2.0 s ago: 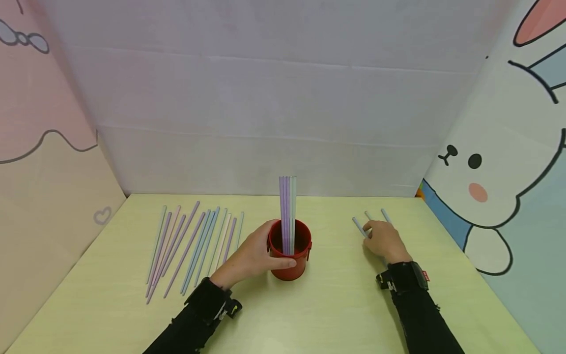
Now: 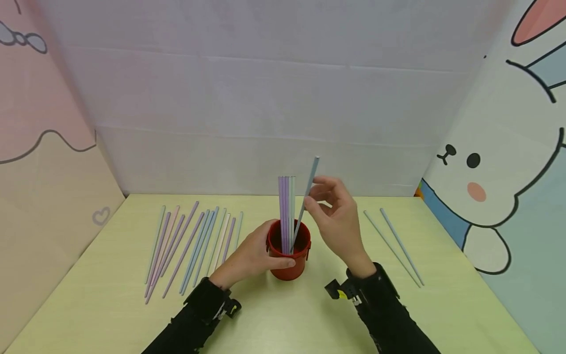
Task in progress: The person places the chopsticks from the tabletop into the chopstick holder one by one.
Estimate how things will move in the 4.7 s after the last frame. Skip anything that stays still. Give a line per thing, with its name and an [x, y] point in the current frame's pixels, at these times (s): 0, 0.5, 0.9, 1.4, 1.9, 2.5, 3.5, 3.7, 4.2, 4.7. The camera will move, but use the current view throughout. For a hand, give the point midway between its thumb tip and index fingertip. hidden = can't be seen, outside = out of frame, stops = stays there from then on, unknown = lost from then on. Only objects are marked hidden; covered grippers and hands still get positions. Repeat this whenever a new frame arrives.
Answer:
blue straw-like chopstick: [305, 203] [293, 216] [292, 216] [293, 216] hidden hidden hidden hidden hidden hidden
pale green straw-like chopstick: [392, 249] [392, 249] [392, 249] [392, 249] [392, 249] [392, 249] [389, 249] [386, 248] [380, 246] [359, 217]
right hand: [309, 192] [294, 205] [292, 208] [302, 201] [345, 197] [363, 212] [368, 228] [369, 229] [366, 226] [351, 196]

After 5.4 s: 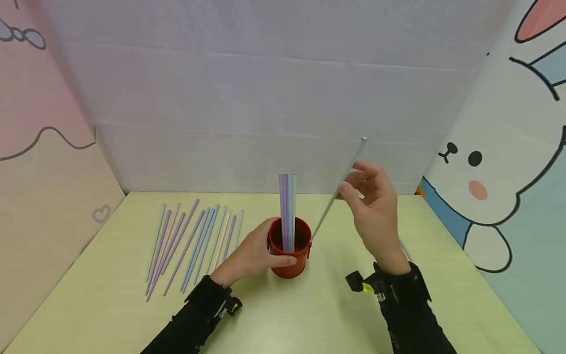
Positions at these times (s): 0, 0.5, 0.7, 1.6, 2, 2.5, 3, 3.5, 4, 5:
pale green straw-like chopstick: [339, 190] [312, 202] [308, 205] [297, 214] [297, 214] hidden hidden hidden hidden hidden
blue straw-like chopstick: [403, 246] [403, 246] [403, 246] [403, 246] [403, 246] [403, 246] [403, 246] [403, 246] [402, 244] [388, 228]
right hand: [344, 177] [316, 190] [310, 194] [306, 202] [321, 193] [357, 188] [384, 196] [385, 216] [387, 227] [379, 213]

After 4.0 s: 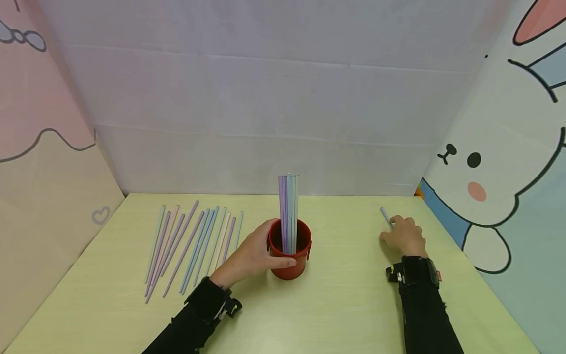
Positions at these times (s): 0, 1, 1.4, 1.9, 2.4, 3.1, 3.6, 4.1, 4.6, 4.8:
blue straw-like chopstick: [402, 245] [388, 230] [364, 200] [346, 184] [317, 195] [301, 210] [299, 215] [299, 215] hidden hidden
left hand: [291, 242] [291, 242] [291, 242] [292, 243] [292, 242] [292, 241] [292, 241] [286, 238] [252, 216] [243, 216]
right hand: [387, 228] [379, 214] [362, 185] [347, 178] [319, 188] [301, 202] [306, 200] [317, 192] [315, 207] [312, 214]

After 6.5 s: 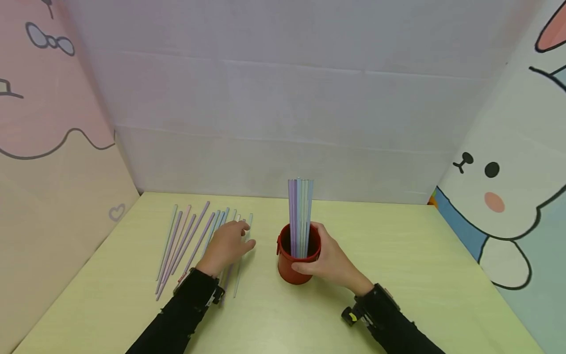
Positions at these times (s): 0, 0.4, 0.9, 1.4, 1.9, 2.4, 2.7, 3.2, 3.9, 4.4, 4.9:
pale green straw-like chopstick: [243, 256] [243, 255] [249, 249] [259, 211] [277, 187] [286, 184] [293, 201] [297, 215] hidden hidden hidden
left hand: [251, 236] [245, 240] [254, 240] [258, 206] [272, 187] [281, 184] [287, 197] [290, 215] [253, 213] [243, 229] [238, 243]

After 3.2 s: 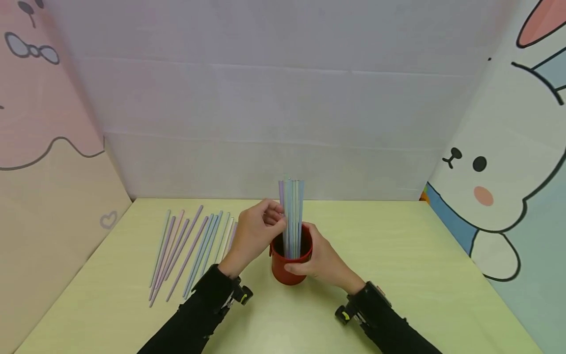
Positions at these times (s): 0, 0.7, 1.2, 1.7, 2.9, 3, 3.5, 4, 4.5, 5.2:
purple straw-like chopstick: [225, 265] [225, 265] [225, 265] [225, 267] [231, 267] [232, 267] [235, 264] [243, 222] [256, 188] [286, 210]
left hand: [283, 217] [245, 216] [236, 233] [232, 247] [234, 257] [236, 255] [241, 250] [245, 209] [253, 180] [283, 201]

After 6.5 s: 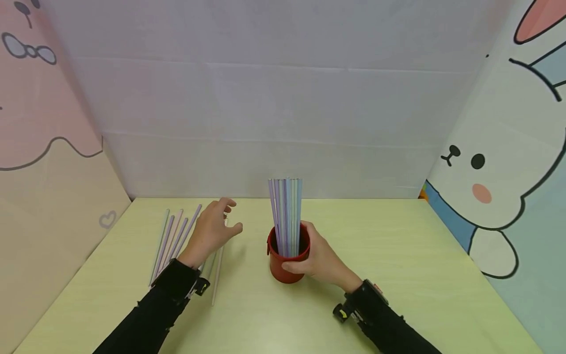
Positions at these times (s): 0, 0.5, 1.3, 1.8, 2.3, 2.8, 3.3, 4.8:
pale pink straw-like chopstick: [219, 262] [219, 262] [220, 261] [224, 263] [236, 235] [256, 188] [285, 196] [284, 217]
left hand: [237, 216] [232, 234] [229, 237] [233, 240] [242, 213] [253, 172] [281, 177] [229, 219]

